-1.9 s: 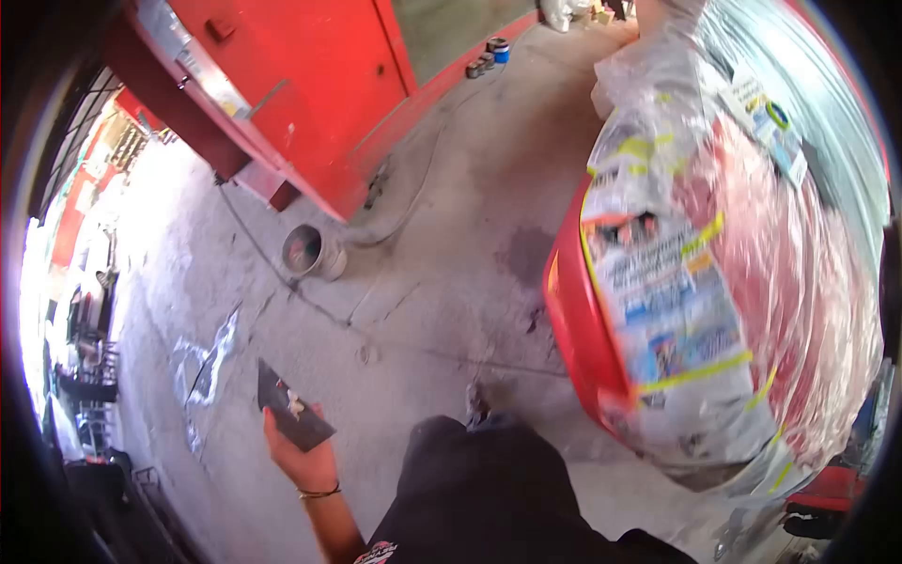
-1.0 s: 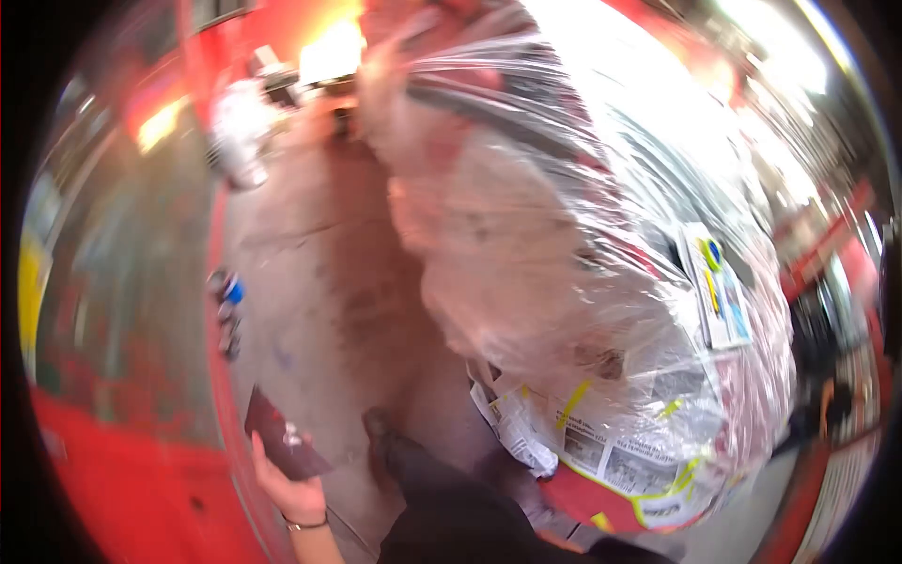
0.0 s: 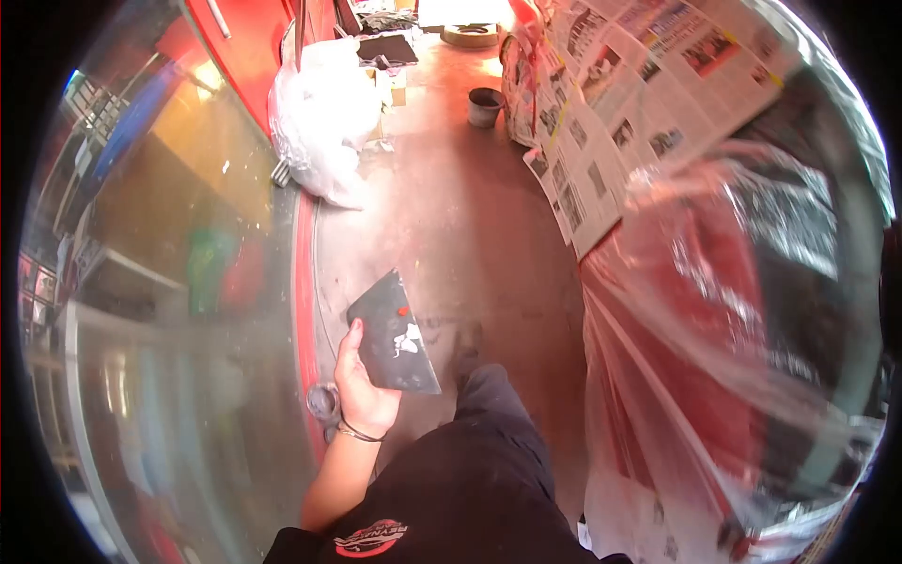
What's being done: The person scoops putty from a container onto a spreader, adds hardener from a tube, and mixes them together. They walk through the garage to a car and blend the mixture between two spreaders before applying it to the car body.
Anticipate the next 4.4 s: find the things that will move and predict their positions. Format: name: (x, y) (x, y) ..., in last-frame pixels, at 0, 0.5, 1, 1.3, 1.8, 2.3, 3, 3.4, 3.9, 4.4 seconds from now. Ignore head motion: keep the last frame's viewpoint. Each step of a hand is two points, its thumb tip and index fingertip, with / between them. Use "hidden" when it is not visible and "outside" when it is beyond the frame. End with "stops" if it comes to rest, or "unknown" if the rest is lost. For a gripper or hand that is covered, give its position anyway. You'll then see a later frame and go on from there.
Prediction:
large metal spreader with putty dabs: (395, 336) (355, 105) (407, 19) (442, 0) outside outside outside outside outside outside
smaller plain metal spreader: hidden hidden (476, 61) (458, 3) outside outside outside outside outside outside
left hand: (344, 323)/(364, 310) (337, 101)/(346, 98) (395, 15)/(403, 17) outside outside outside outside outside outside outside
right hand: (545, 498)/(547, 498) (507, 147)/(513, 152) (480, 51)/(480, 61) (460, 2)/(460, 5) (498, 16)/(490, 18) (517, 23)/(507, 28) (452, 16)/(443, 19) outside (467, 2)/(475, 6) (462, 9)/(471, 15)

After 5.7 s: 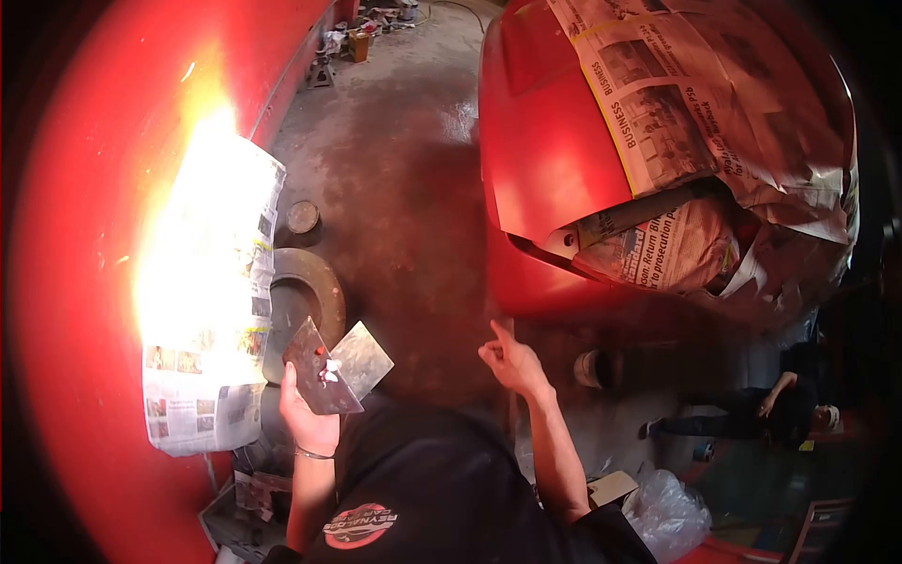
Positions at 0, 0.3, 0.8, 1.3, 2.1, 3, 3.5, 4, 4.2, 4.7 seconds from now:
large metal spreader with putty dabs: (320, 371) (279, 339) (293, 332) (446, 374) (626, 411) (669, 428) (667, 434) (629, 455) (613, 463) (620, 460)
smaller plain metal spreader: (359, 361) (318, 332) (334, 339) (480, 391) (622, 430) (660, 429) (660, 435) (630, 453) (620, 461) (630, 463)
left hand: (288, 366)/(304, 347) (250, 332)/(266, 315) (267, 320)/(288, 304) (437, 349)/(459, 344) (632, 395)/(632, 398) (668, 414)/(666, 413) (668, 417)/(663, 414) (635, 447)/(628, 437) (619, 458)/(615, 446) (620, 455)/(625, 448)
right hand: (487, 351)/(498, 326) (486, 284)/(525, 258) (437, 386)/(438, 387) (477, 445)/(471, 451) (620, 424)/(616, 417) (704, 352)/(704, 352) (700, 353)/(700, 349) (693, 368)/(690, 361) (610, 426)/(609, 425) (598, 461)/(594, 453)

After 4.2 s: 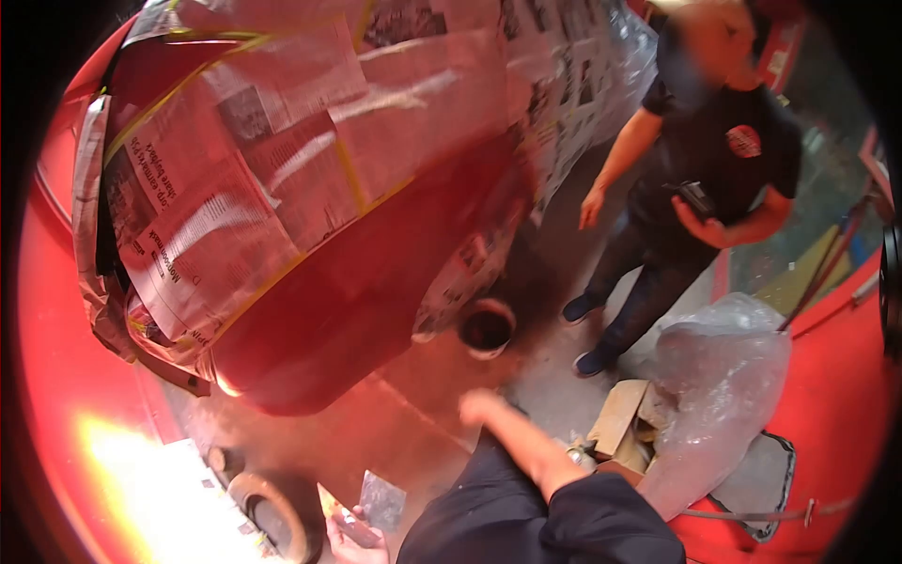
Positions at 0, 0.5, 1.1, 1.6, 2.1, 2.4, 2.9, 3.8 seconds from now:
large metal spreader with putty dabs: (345, 517) (343, 511) (348, 513) (348, 504) (341, 511) (343, 513) (356, 509) (300, 558)
smaller plain metal spreader: (381, 501) (377, 502) (382, 501) (383, 494) (378, 501) (380, 503) (387, 488) (319, 537)
left hand: (335, 512)/(344, 493) (325, 510)/(332, 496) (328, 507)/(337, 502) (325, 502)/(336, 493) (322, 509)/(330, 499) (324, 512)/(331, 503) (336, 513)/(341, 498) (287, 562)/(287, 546)
right hand: (469, 410)/(472, 407) (479, 464)/(475, 454) (469, 457)/(466, 452) (467, 450)/(463, 445) (464, 454)/(460, 447) (454, 403)/(448, 389) (464, 220)/(463, 200) (371, 464)/(370, 463)

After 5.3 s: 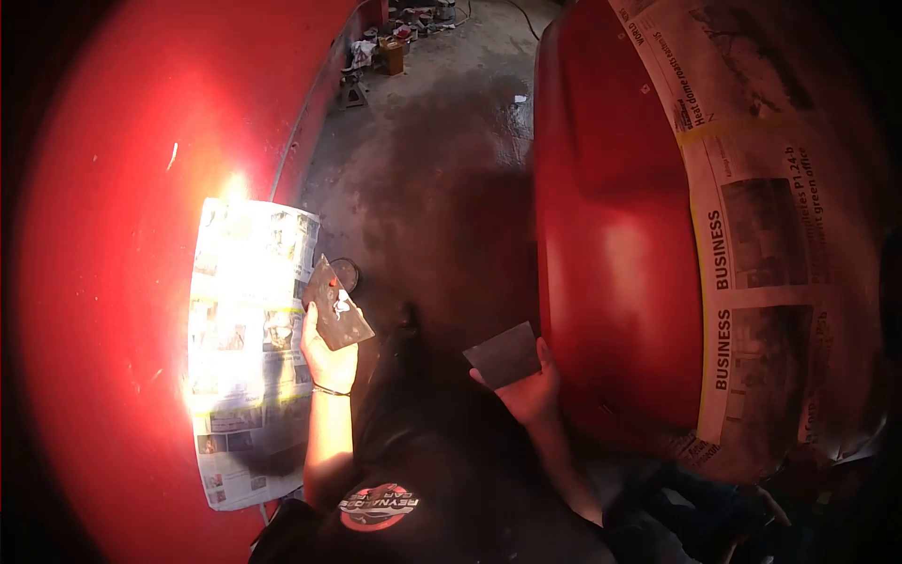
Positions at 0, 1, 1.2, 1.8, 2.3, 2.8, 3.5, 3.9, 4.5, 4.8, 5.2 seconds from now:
large metal spreader with putty dabs: (335, 306) (469, 25) (475, 26) (449, 15) outside outside outside outside outside stops
smaller plain metal spreader: (503, 355) (496, 49) (486, 34) (443, 11) outside (402, 0) outside (393, 26) (399, 2) outside outside
left hand: (310, 305)/(324, 290) (462, 14)/(470, 20) (478, 17)/(485, 26) (458, 10)/(462, 20) outside/(435, 2) outside outside outside outside stops
right hand: (544, 344)/(512, 333) (487, 47)/(502, 47) (468, 34)/(486, 30) (429, 12)/(441, 7) outside outside/(398, 0) outside (383, 26)/(396, 26) (391, 6)/outside outside outside

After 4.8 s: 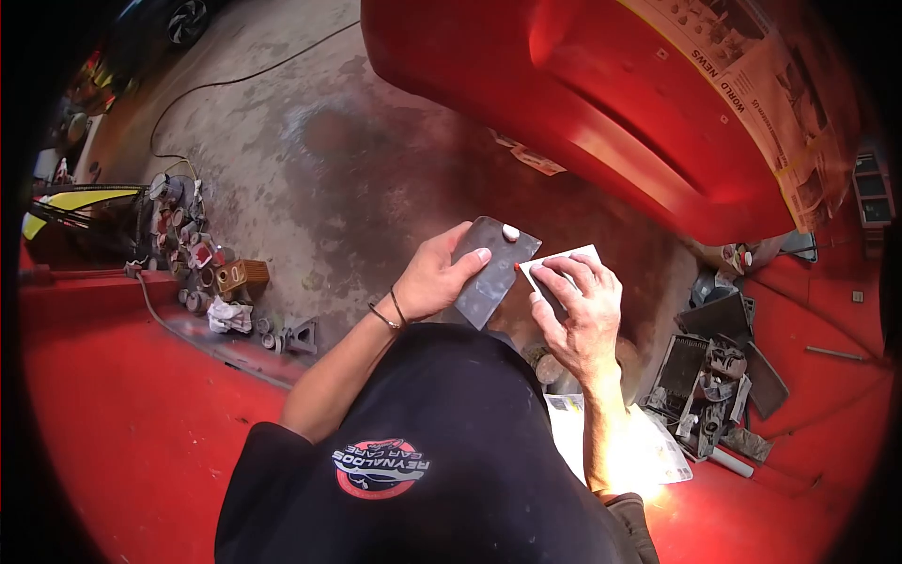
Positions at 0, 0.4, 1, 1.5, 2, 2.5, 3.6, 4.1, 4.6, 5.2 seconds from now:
large metal spreader with putty dabs: (489, 269) (489, 272) (480, 328) (468, 310) (475, 312) (476, 256) (467, 327) (451, 247) (458, 247) (466, 254)
smaller plain metal spreader: (560, 279) (549, 278) (541, 255) (587, 262) (568, 275) (526, 291) (538, 241) (542, 262) (521, 256) (531, 254)
left hand: (489, 252)/(499, 236) (486, 247)/(498, 236) (497, 312)/(516, 303) (488, 300)/(501, 283) (499, 297)/(511, 279) (461, 239)/(470, 218) (485, 309)/(504, 295) (447, 234)/(448, 208) (453, 235)/(450, 207) (459, 246)/(458, 217)
right hand: (544, 299)/(545, 273) (539, 305)/(530, 284) (565, 317)/(545, 293) (589, 311)/(570, 292) (561, 327)/(544, 303) (518, 338)/(515, 313) (547, 298)/(516, 280) (537, 308)/(522, 286) (517, 302)/(502, 281) (520, 295)/(509, 272)

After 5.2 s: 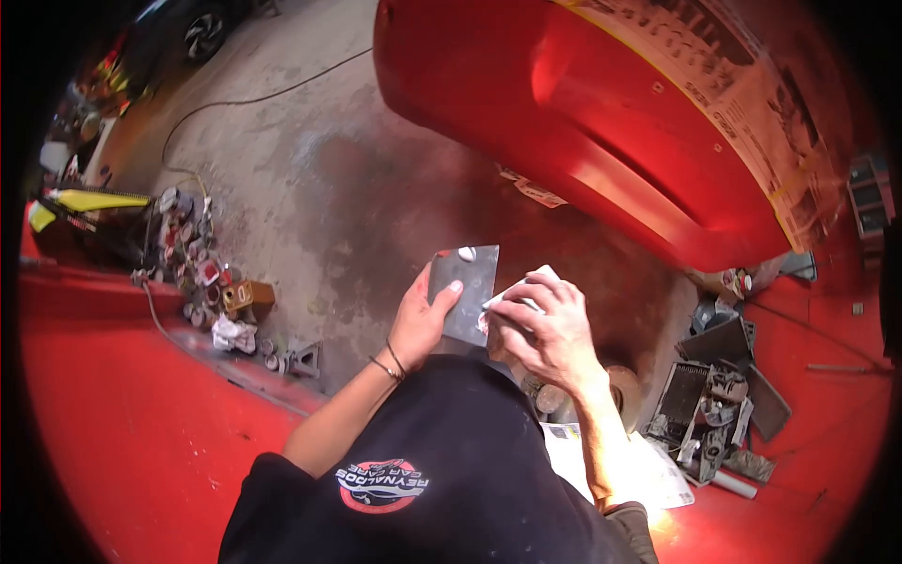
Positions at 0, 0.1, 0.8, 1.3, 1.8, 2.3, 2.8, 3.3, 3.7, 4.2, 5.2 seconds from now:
large metal spreader with putty dabs: (464, 292) (465, 296) (501, 276) (494, 230) (560, 287) (653, 362) (705, 380) (747, 329) (749, 328) (754, 360) (726, 406)
smaller plain metal spreader: (523, 293) (514, 300) (533, 314) (555, 287) (565, 335) (662, 400) (684, 412) (745, 346) (747, 340) (748, 371) (723, 417)
black cordless work light: hidden hidden hidden hidden hidden hidden hidden hidden hidden (748, 427) (715, 434)
left hand: (458, 285)/(458, 258) (462, 294)/(461, 265) (503, 279)/(502, 274) (493, 230)/(493, 232) (559, 283)/(563, 281) (656, 357)/(654, 356) (708, 375)/(704, 375) (751, 327)/(745, 328) (753, 324)/(746, 326) (757, 359)/(753, 357) (728, 409)/(722, 406)
right hand: (512, 331)/(502, 309) (498, 337)/(490, 316) (518, 342)/(522, 312) (542, 301)/(551, 278) (536, 337)/(548, 319) (637, 406)/(662, 396) (688, 415)/(686, 400) (736, 395)/(733, 391) (741, 357)/(739, 356) (732, 423)/(728, 423) (698, 436)/(694, 439)

